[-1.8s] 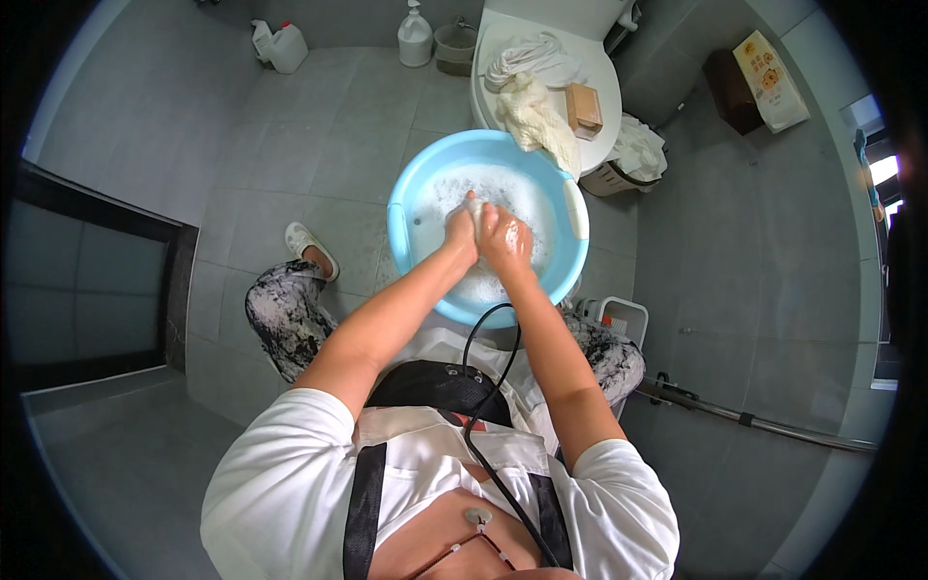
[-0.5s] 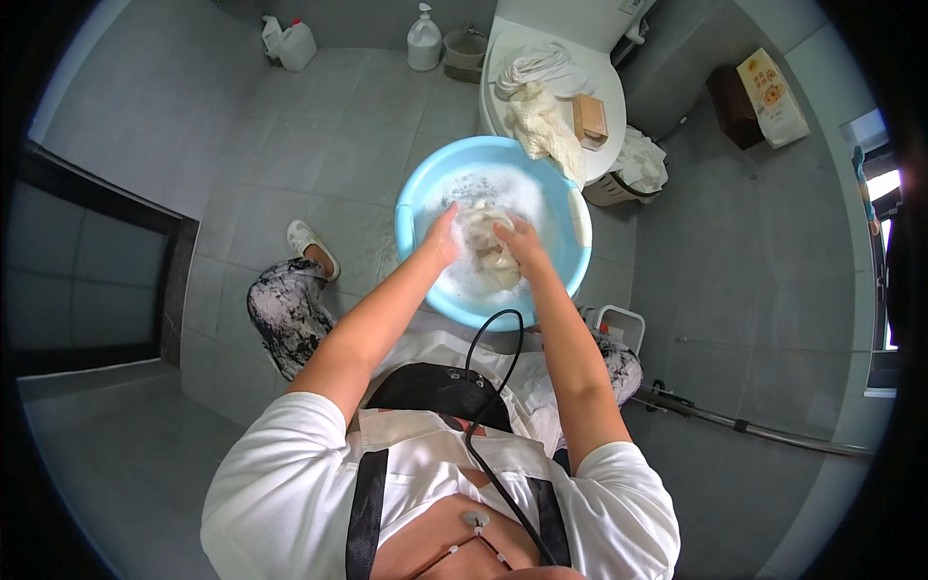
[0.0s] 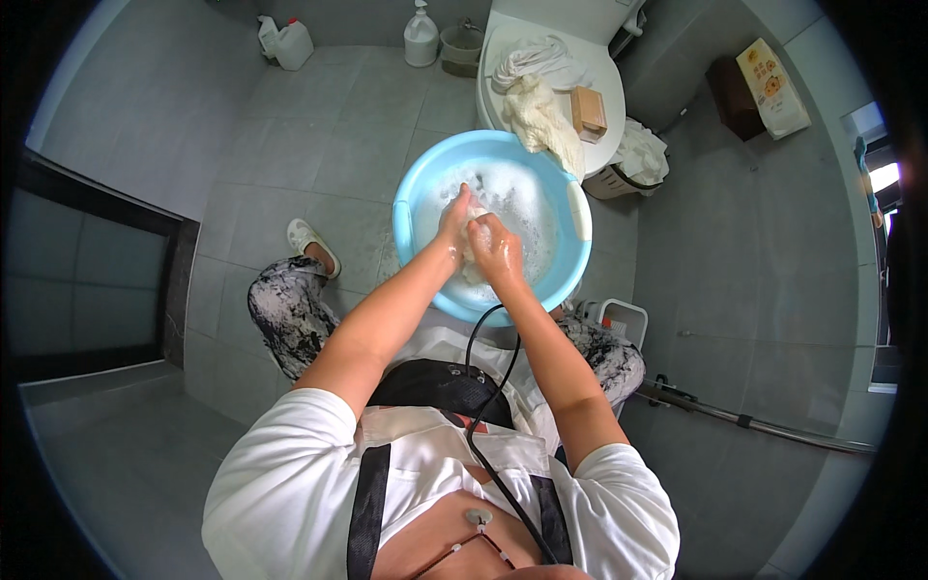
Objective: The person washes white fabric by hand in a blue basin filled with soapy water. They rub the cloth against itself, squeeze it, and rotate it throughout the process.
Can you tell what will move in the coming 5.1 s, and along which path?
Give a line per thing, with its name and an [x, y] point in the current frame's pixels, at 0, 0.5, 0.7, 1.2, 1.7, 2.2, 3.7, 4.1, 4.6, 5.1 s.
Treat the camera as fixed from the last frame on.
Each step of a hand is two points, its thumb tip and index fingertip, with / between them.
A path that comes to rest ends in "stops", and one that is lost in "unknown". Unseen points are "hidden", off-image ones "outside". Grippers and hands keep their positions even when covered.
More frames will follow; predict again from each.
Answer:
small off-white cloth: [474, 232] [487, 226] [474, 218] [480, 229] [477, 224] [506, 214] [485, 235] [486, 230] [476, 206] [476, 188]
left hand: [464, 186]/[479, 199] [461, 183]/[471, 200] [449, 187]/[453, 183] [461, 204]/[463, 209] [472, 196]/[492, 200] [508, 185]/[503, 184] [452, 239]/[468, 215] [469, 217]/[478, 192] [455, 153]/[457, 128] [457, 154]/[458, 136]
right hand: [470, 227]/[477, 226] [508, 211]/[515, 210] [509, 240]/[507, 217] [510, 223]/[501, 216] [481, 252]/[487, 220] [528, 198]/[518, 194] [510, 256]/[511, 247] [500, 238]/[502, 223] [504, 207]/[497, 208] [489, 201]/[481, 196]

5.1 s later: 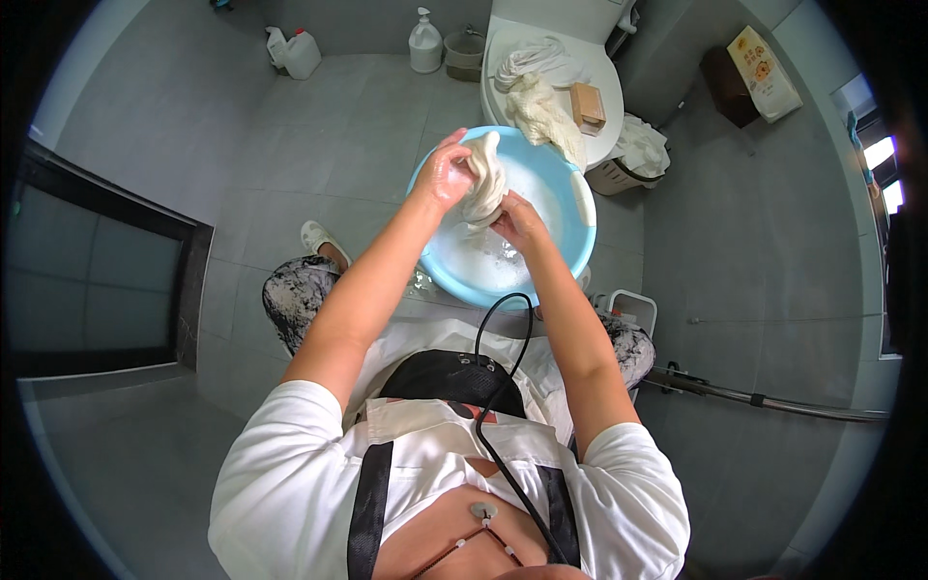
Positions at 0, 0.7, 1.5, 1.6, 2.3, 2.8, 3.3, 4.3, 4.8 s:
small off-white cloth: [484, 181] [514, 182] [502, 222] [498, 229] [493, 231] [502, 199] [521, 175] [511, 214] [503, 211]
left hand: [465, 149]/[466, 132] [480, 161]/[477, 161] [468, 234]/[472, 194] [469, 249]/[479, 200] [475, 216]/[478, 209] [469, 167]/[495, 168] [513, 144]/[525, 157] [492, 176]/[494, 186] [482, 217]/[482, 202]
right hand: [497, 194]/[489, 190] [574, 160]/[564, 159] [533, 241]/[533, 191] [525, 256]/[516, 204] [517, 237]/[518, 220] [527, 198]/[538, 163] [504, 200]/[522, 172] [538, 182]/[523, 190] [522, 226]/[529, 210]

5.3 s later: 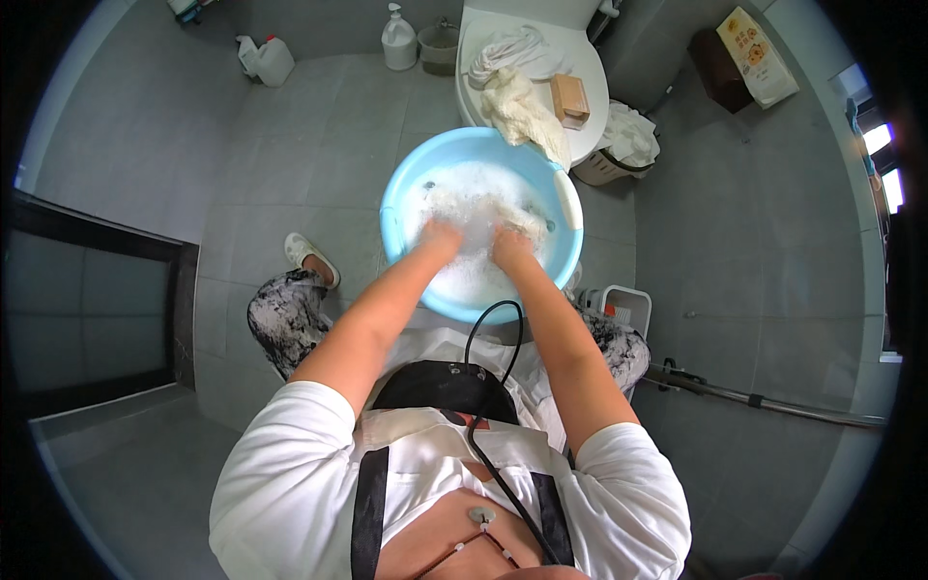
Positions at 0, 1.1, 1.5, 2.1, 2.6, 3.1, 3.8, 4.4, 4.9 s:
small off-white cloth: [500, 223] [499, 194] [488, 213] [471, 197] [514, 140] [490, 190] [493, 217] [483, 217] [498, 198]
left hand: [448, 251]/[453, 236] [441, 152]/[445, 149] [454, 233]/[463, 199] [484, 171]/[484, 160] [508, 78]/[513, 66] [460, 185]/[472, 199] [476, 200]/[495, 202] [458, 182]/[485, 194] [489, 181]/[480, 177]
right hand: [497, 246]/[494, 224] [575, 166]/[565, 163] [501, 244]/[495, 207] [505, 239]/[514, 201] [491, 221]/[497, 199] [519, 178]/[513, 146] [526, 213]/[507, 176] [505, 223]/[498, 192] [514, 188]/[519, 190]

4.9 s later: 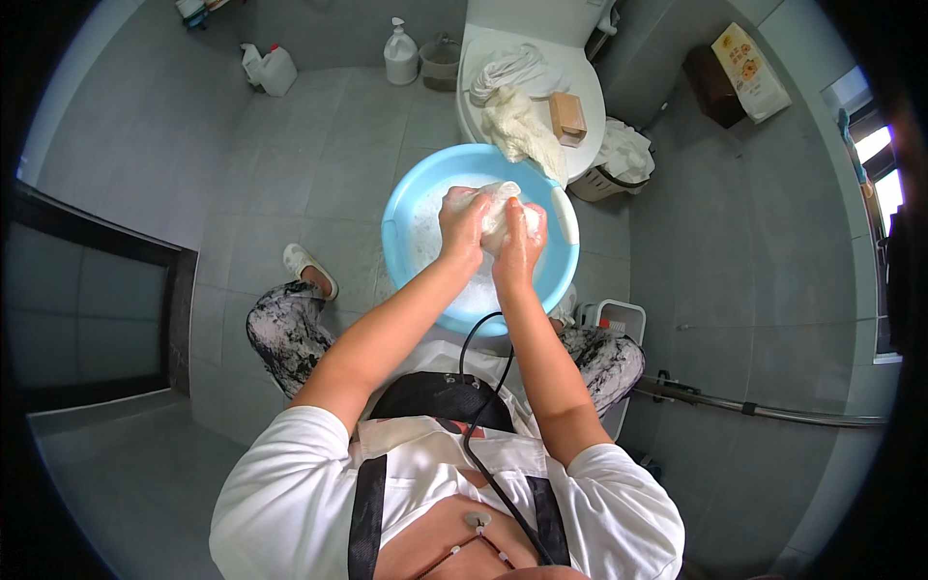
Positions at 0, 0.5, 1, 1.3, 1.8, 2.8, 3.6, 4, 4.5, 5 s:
small off-white cloth: [497, 215] [492, 219] [500, 229] [498, 238] [494, 236] [492, 225] [513, 209] [519, 220] [506, 238] [523, 195]
left hand: [488, 198]/[479, 195] [484, 198]/[494, 195] [496, 232]/[500, 223] [502, 244]/[506, 235] [468, 184]/[494, 200] [488, 200]/[497, 213] [502, 188]/[495, 195] [514, 204]/[503, 210] [502, 223]/[491, 224] [464, 159]/[468, 162]
right hand: [513, 206]/[517, 208] [515, 200]/[520, 192] [516, 205]/[505, 208] [494, 207]/[488, 214] [504, 213]/[511, 211] [497, 206]/[509, 202] [537, 192]/[539, 186] [535, 193]/[524, 190] [514, 204]/[504, 204] [547, 185]/[542, 177]

